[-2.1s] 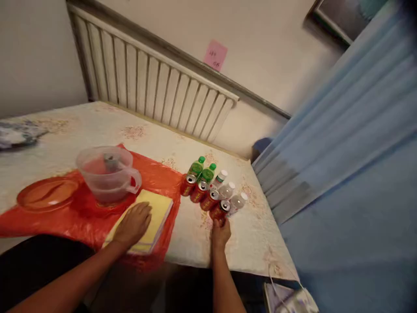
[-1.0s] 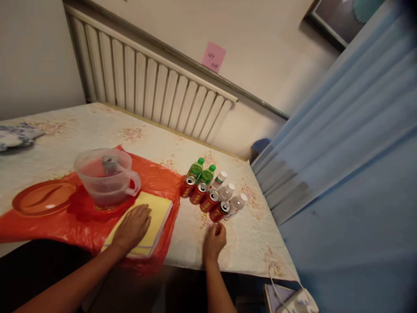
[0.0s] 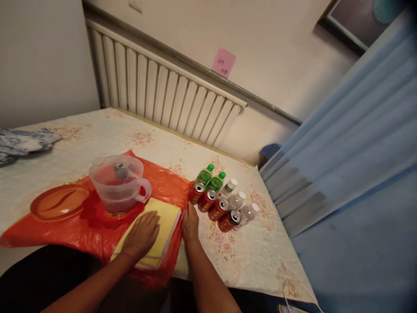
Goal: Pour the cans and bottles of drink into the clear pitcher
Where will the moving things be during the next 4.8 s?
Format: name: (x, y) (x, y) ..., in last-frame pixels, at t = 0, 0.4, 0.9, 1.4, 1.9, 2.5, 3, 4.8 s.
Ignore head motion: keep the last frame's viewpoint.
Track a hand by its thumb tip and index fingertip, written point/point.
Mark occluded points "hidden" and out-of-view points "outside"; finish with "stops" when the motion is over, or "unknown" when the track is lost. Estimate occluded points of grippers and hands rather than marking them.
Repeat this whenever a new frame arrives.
left hand: (157, 224)/(160, 218) (158, 224)/(160, 218) (158, 224)/(160, 218) (158, 224)/(160, 217) (158, 224)/(160, 217) (158, 223)/(160, 216) (158, 223)/(160, 216) (170, 230)/(165, 230)
right hand: (187, 210)/(187, 201) (191, 215)/(192, 206) (201, 219)/(203, 210) (212, 228)/(213, 219) (214, 228)/(217, 219) (227, 230)/(233, 225) (227, 229)/(233, 225) unknown

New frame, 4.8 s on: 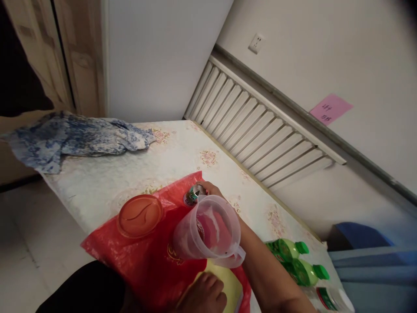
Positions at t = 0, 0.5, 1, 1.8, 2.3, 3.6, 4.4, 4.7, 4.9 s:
green drink can: hidden (249, 222) (251, 299) (228, 309) outside (216, 257) stops
clear plastic pitcher: (207, 230) (207, 230) (207, 230) (207, 230) (205, 225) outside outside outside outside
left hand: (224, 307)/(218, 301) (222, 310)/(234, 287) outside/(239, 275) outside/(226, 288) outside/(225, 297) (206, 281)/(218, 246) stops

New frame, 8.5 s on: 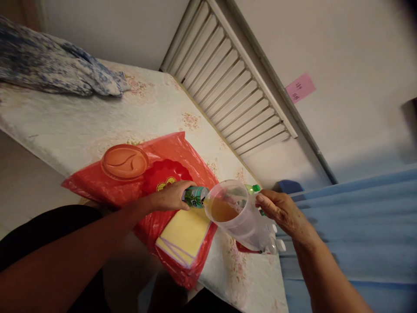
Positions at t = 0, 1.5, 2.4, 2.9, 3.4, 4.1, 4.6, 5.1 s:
green drink can: (195, 197) (195, 196) (197, 206) (201, 225) (202, 227) (208, 215) (210, 217) (228, 241)
clear plastic pitcher: (237, 215) (237, 214) (231, 178) (200, 162) (188, 173) (191, 169) stops
left hand: (187, 207)/(198, 189) (187, 207)/(197, 189) (188, 222)/(200, 199) (189, 245)/(203, 216) (191, 246)/(204, 218) (202, 230)/(210, 208) (206, 229)/(212, 209) (197, 221)/(202, 212)
right hand: (256, 195)/(260, 211) (256, 194)/(259, 210) (264, 171)/(265, 185) (236, 163)/(234, 175) (222, 176)/(212, 178) (208, 230)/(216, 211) (205, 224)/(214, 211) (224, 247)/(232, 233)

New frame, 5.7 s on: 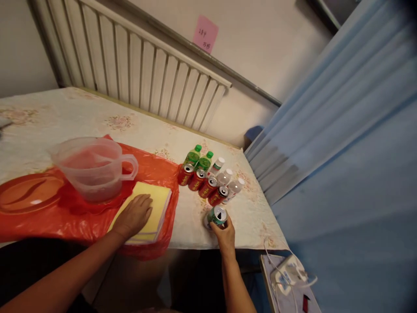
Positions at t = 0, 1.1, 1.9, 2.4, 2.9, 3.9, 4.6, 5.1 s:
green drink can: (217, 217) (228, 211) (228, 207) stops
left hand: (150, 207)/(153, 202) (151, 206)/(153, 200) (151, 206)/(153, 200) (150, 206)/(152, 200) (149, 206)/(153, 202) (147, 210)/(152, 207) (157, 202)/(159, 188) (151, 205)/(152, 182)
right hand: (211, 221)/(219, 209) (222, 216)/(231, 210) (224, 213)/(229, 207) (225, 212)/(228, 208) (224, 213)/(229, 208) (221, 225)/(222, 223) (197, 216)/(196, 209) (182, 210)/(189, 187)

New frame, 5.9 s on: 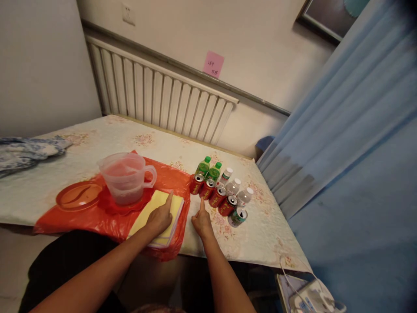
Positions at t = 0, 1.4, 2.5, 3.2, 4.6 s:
green drink can: (238, 217) (237, 218) (184, 183) (143, 156) (126, 153)
left hand: (167, 213)/(169, 191) (164, 209)/(165, 205) (163, 208)/(165, 209) (165, 209)/(169, 210) (166, 210)/(169, 211)
right hand: (196, 219)/(201, 197) (233, 223)/(242, 213) (179, 190)/(185, 175) (149, 161)/(140, 145) (136, 152)/(117, 146)

